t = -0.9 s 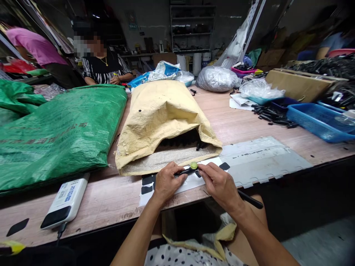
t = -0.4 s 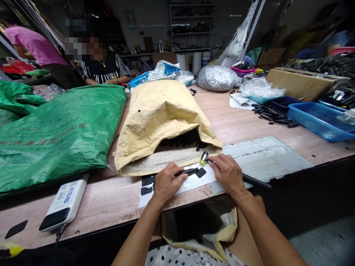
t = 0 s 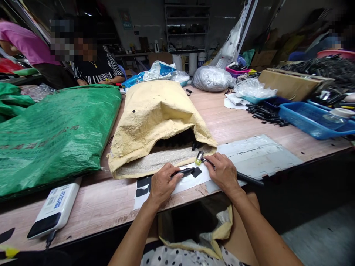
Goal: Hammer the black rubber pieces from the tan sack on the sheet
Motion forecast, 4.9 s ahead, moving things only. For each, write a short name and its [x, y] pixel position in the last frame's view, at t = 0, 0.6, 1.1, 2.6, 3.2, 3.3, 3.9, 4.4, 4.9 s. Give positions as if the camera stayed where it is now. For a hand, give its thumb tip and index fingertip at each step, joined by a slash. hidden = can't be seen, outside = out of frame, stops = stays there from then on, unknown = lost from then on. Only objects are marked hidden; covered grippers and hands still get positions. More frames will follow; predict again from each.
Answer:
small mallet with yellow tip and black handle: [200, 158] [200, 158] [202, 157] [196, 158] [188, 165] [190, 162] [199, 158] stops
black rubber piece: [194, 146] [194, 146] [194, 147] [182, 172] [182, 173] [181, 173] [181, 171] [181, 171] [196, 229]
left hand: [181, 174]/[182, 173] [191, 229]/[193, 217] [199, 159]/[201, 163] [181, 176]/[181, 172] [181, 177]/[181, 173] [181, 177]/[181, 173] [182, 174]/[182, 172] [181, 172]/[182, 173] [198, 235]/[200, 231]
right hand: [207, 162]/[205, 159] [207, 162]/[205, 159] [207, 162]/[205, 159] [204, 164]/[199, 157] [196, 171]/[189, 165] [198, 170]/[191, 163] [206, 162]/[202, 158] stops

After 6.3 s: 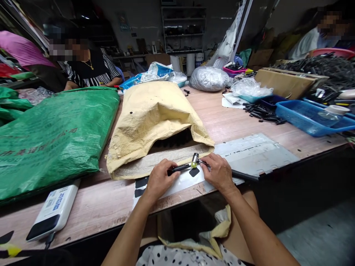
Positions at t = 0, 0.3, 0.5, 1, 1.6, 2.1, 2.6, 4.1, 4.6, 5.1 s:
small mallet with yellow tip and black handle: [195, 160] [196, 157] [192, 159] [182, 167] [194, 156] [197, 155] [196, 154] [197, 154] [197, 154] [193, 157]
black rubber piece: [179, 168] [180, 170] [180, 170] [176, 172] [179, 171] [179, 171] [199, 209] hidden hidden hidden
left hand: [178, 171]/[178, 167] [179, 174]/[179, 169] [179, 174]/[180, 170] [179, 173]/[181, 170] [177, 175]/[178, 170] [175, 176]/[177, 171] [193, 208]/[195, 205] [174, 146]/[173, 145] [183, 176]/[183, 169] [181, 174]/[182, 169]
right hand: [203, 164]/[201, 161] [203, 161]/[199, 156] [199, 164]/[194, 157] [191, 171]/[184, 165] [202, 160]/[197, 156] [204, 158]/[202, 155] [204, 159]/[202, 155] [204, 158]/[201, 155] [205, 159]/[202, 154] [202, 165]/[196, 155]

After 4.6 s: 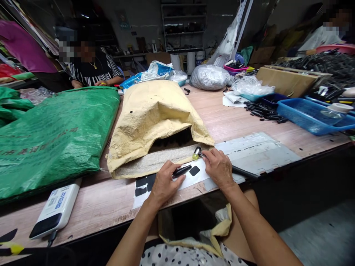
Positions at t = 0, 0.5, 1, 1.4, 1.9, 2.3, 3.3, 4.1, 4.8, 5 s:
small mallet with yellow tip and black handle: [197, 153] [194, 156] [185, 166] [188, 164] [201, 153] [200, 154] [200, 154] [200, 153] [196, 152] [185, 163]
left hand: [183, 175]/[184, 169] [182, 173]/[183, 168] [181, 173]/[184, 169] [181, 173]/[184, 168] [178, 176]/[180, 169] [179, 176]/[180, 170] [197, 218]/[193, 217] [169, 141]/[167, 142] [180, 174]/[180, 170] [180, 174]/[181, 170]
right hand: [206, 158]/[203, 153] [202, 164]/[196, 155] [196, 171]/[187, 163] [199, 170]/[191, 162] [209, 157]/[206, 153] [208, 157]/[206, 153] [208, 157]/[206, 154] [208, 157]/[206, 153] [203, 160]/[198, 151] [195, 169]/[187, 161]

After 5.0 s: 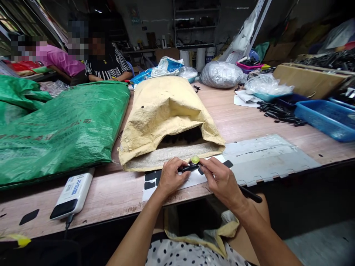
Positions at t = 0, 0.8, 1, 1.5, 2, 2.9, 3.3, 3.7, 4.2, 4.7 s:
small mallet with yellow tip and black handle: [195, 161] [204, 157] [208, 153] [211, 152] [209, 152] [210, 153] [211, 152] [210, 153] [211, 149] [193, 162]
black rubber piece: [189, 168] [190, 168] [189, 168] [190, 168] [206, 215] hidden hidden hidden hidden hidden
black rubber piece: hidden hidden hidden hidden hidden hidden hidden [187, 160] [190, 168] [188, 168]
left hand: [188, 172]/[189, 168] [188, 172]/[188, 168] [186, 172]/[187, 168] [186, 173]/[187, 168] [209, 227]/[210, 217] [213, 198]/[212, 194] [176, 141]/[173, 141] [185, 164]/[184, 162] [187, 172]/[187, 168] [188, 173]/[188, 169]
right hand: [205, 168]/[197, 159] [210, 166]/[203, 157] [218, 158]/[213, 153] [218, 158]/[215, 154] [218, 158]/[215, 153] [218, 157]/[215, 153] [218, 158]/[215, 153] [218, 158]/[215, 154] [219, 156]/[215, 148] [202, 171]/[194, 162]

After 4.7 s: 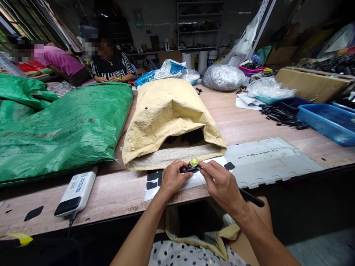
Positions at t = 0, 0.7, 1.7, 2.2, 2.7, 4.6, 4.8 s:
small mallet with yellow tip and black handle: [195, 163] [201, 162] [216, 153] stops
black rubber piece: [190, 169] [191, 169] [188, 168] [194, 169] [196, 174] hidden hidden
left hand: [190, 174]/[190, 170] [190, 173]/[190, 169] [191, 171]/[190, 166] [193, 172]/[195, 169] [192, 175]/[196, 174] [209, 243]/[210, 230] [214, 205]/[215, 205]
right hand: [204, 172]/[196, 163] [210, 170]/[203, 162] [194, 172]/[190, 167] [194, 172]/[201, 175] [198, 175]/[201, 181] [222, 158]/[222, 156] [222, 158]/[222, 157]

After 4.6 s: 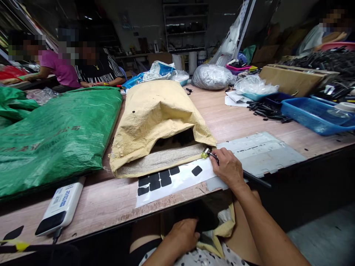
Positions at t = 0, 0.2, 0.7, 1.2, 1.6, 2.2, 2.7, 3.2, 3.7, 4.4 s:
small mallet with yellow tip and black handle: [206, 153] [207, 152] [207, 153] [207, 152] [209, 149] [186, 166] [189, 165] [212, 153] stops
black rubber piece: hidden hidden hidden [187, 166] [187, 171] [183, 172] [184, 171] [186, 170] [185, 171] [189, 178]
left hand: [205, 243]/[206, 230] [206, 205]/[208, 205] [163, 141]/[159, 142] [185, 169]/[183, 167] [186, 174]/[186, 169] [186, 173]/[186, 171] [186, 174]/[186, 169] [184, 174]/[184, 169] [184, 175]/[184, 171] [187, 181]/[190, 180]
right hand: [213, 157]/[214, 155] [213, 157]/[214, 155] [213, 157]/[213, 155] [213, 157]/[213, 155] [215, 155]/[212, 151] [195, 173]/[188, 165] [198, 170]/[192, 164] [219, 157]/[216, 153] stops

